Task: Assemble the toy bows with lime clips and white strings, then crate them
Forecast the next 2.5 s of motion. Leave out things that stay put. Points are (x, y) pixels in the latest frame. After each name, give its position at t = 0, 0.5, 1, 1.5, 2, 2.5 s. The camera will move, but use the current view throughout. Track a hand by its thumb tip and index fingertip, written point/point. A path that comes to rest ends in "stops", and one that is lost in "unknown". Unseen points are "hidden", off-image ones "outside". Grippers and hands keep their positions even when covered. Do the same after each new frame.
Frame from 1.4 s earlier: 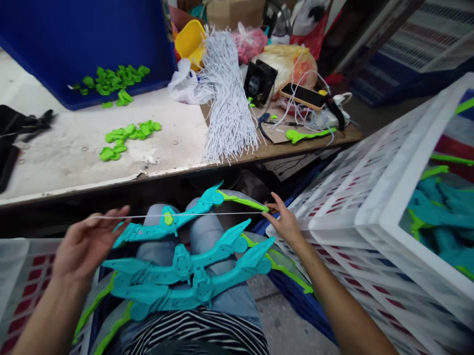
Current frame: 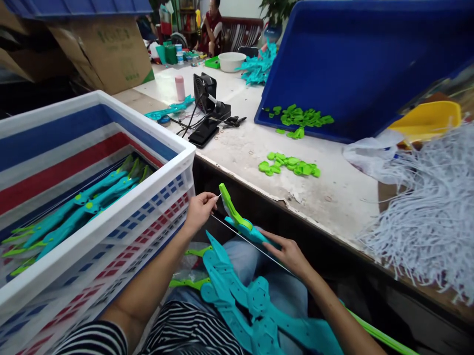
teal and lime toy bow: (276, 248) (274, 250) (273, 250) (280, 258) (295, 270) (287, 262)
white bow string: (270, 256) (275, 270) (292, 279) (308, 331) outside (328, 347)
left hand: (221, 196)/(218, 200) (224, 218)/(224, 221) (238, 228)/(235, 232) (258, 280)/(246, 273) (272, 294)/(260, 294) (252, 276)/(241, 276)
right hand: (263, 242)/(257, 231) (264, 242)/(258, 231) (263, 241)/(257, 230) (255, 249)/(253, 234) (259, 250)/(252, 237) (254, 248)/(251, 234)

